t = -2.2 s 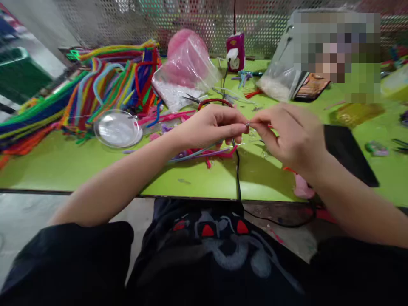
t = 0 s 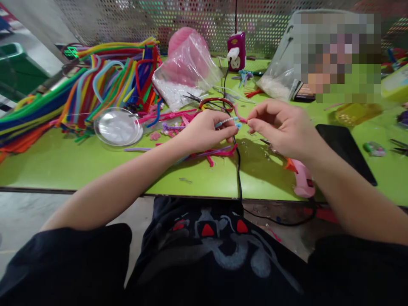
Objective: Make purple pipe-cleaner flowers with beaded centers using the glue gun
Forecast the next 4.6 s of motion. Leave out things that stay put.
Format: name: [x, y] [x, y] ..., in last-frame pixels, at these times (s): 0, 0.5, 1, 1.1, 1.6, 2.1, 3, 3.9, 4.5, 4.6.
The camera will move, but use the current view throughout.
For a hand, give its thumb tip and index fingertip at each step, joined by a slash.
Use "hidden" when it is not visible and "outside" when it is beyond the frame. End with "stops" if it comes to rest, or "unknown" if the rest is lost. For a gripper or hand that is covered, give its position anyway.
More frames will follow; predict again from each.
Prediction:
light blue pipe cleaner: [223, 123] [249, 119] [254, 119] [254, 118] [253, 118] [254, 118] [249, 122] [247, 124] [206, 154] [209, 152]
left hand: [238, 131]/[231, 140] [247, 122]/[243, 135] [253, 121]/[251, 135] [253, 121]/[251, 136] [253, 119]/[250, 138] [258, 117]/[249, 139] [259, 123]/[238, 142] [256, 124]/[242, 135] [254, 124]/[242, 129] [244, 125]/[238, 129]
right hand: [247, 122]/[247, 123] [255, 119]/[254, 119] [256, 116]/[254, 122] [256, 115]/[255, 121] [255, 119]/[255, 116] [257, 119]/[255, 115] [254, 124]/[250, 123] [254, 126]/[244, 128] [253, 121]/[250, 126] [252, 123]/[248, 124]

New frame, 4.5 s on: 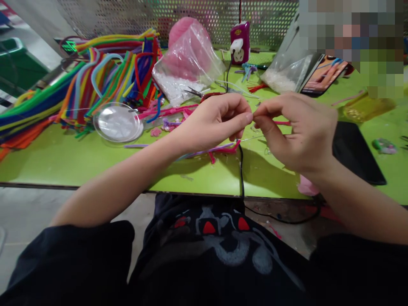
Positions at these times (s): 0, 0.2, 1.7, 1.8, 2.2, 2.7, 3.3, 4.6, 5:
light blue pipe cleaner: [207, 150] [210, 149] [179, 145] [179, 145] [234, 107] [249, 102] [249, 104] [232, 94] [234, 99]
left hand: [258, 119]/[245, 124] [247, 120]/[241, 125] [218, 105]/[222, 104] [220, 107]/[223, 105] [234, 114]/[234, 107] [260, 108]/[242, 112] [253, 109]/[239, 115] [238, 97]/[225, 103] [236, 104]/[226, 109]

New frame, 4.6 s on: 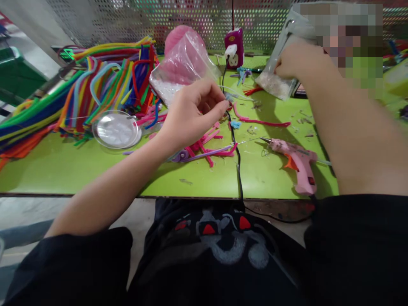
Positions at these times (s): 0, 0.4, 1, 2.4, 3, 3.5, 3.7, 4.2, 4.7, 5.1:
light blue pipe cleaner: [227, 100] [229, 104] [229, 107] [233, 111] [233, 112] [232, 109] [236, 103] [221, 120] [224, 122] [225, 122]
left hand: [233, 103]/[221, 109] [232, 109]/[222, 114] [232, 113]/[224, 117] [231, 119]/[226, 121] [231, 120]/[225, 123] [228, 117]/[225, 120] [235, 107]/[228, 114] [243, 113]/[230, 118] [247, 118]/[231, 122] [253, 118]/[232, 123]

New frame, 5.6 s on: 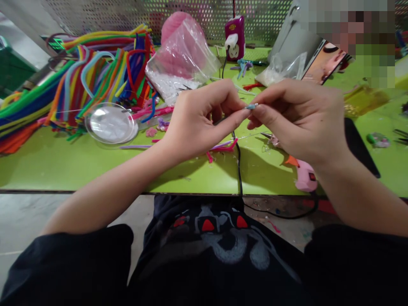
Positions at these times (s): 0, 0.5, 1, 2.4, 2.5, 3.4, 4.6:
light blue pipe cleaner: [226, 115] [225, 129] [217, 112] [219, 121] [219, 122] [220, 115] [214, 116]
left hand: [254, 111]/[233, 117] [237, 127]/[231, 132] [228, 111]/[224, 114] [237, 114]/[233, 118] [236, 116]/[235, 119] [237, 113]/[238, 108] [233, 113]/[238, 115]
right hand: [254, 109]/[249, 115] [243, 126]/[241, 131] [301, 77]/[306, 85] [246, 115]/[243, 118] [244, 116]/[241, 121] [260, 102]/[261, 108] [261, 111]/[259, 114]

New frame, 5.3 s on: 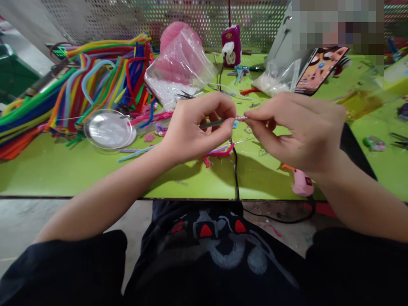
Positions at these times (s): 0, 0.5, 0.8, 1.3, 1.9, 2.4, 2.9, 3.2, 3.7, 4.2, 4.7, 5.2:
light blue pipe cleaner: [209, 125] [210, 125] [211, 127] [212, 129] [212, 131] [214, 135] [170, 154] [168, 156] [169, 161] [174, 162] [186, 177] [216, 182]
left hand: [232, 121]/[231, 125] [230, 122]/[233, 127] [228, 127]/[234, 127] [233, 127]/[233, 130] [227, 129]/[234, 133] [232, 129]/[233, 136] [169, 161]/[173, 154] [169, 154]/[177, 155] [168, 159]/[179, 158] [168, 163]/[178, 164] [197, 112]/[198, 116] [213, 121]/[214, 123]
right hand: [254, 119]/[250, 125] [249, 121]/[246, 128] [249, 124]/[247, 126] [247, 126]/[245, 128] [245, 127]/[243, 131] [245, 129]/[242, 133] [190, 149]/[192, 151] [187, 150]/[192, 151] [187, 156]/[194, 158] [188, 160]/[193, 162] [227, 92]/[224, 93] [257, 113]/[263, 112]

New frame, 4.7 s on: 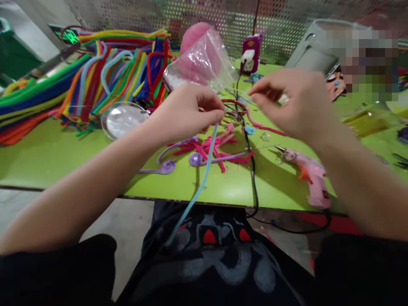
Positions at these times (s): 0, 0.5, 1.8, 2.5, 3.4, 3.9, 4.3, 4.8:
light blue pipe cleaner: [205, 180] [235, 188] [248, 192] [249, 194] [246, 194] [245, 193] [243, 195] [246, 197]
left hand: [223, 116]/[223, 120] [236, 126]/[237, 127] [265, 130]/[261, 132] [267, 129]/[256, 134] [273, 141]/[256, 140] [277, 138]/[263, 135] [271, 141]/[261, 138] [255, 142]/[254, 145]
right hand: [254, 99]/[250, 99] [270, 121]/[275, 121] [267, 123]/[263, 121] [267, 124]/[265, 124] [254, 145]/[259, 132] [268, 137]/[262, 133] [267, 138]/[266, 141] [264, 141]/[268, 149]

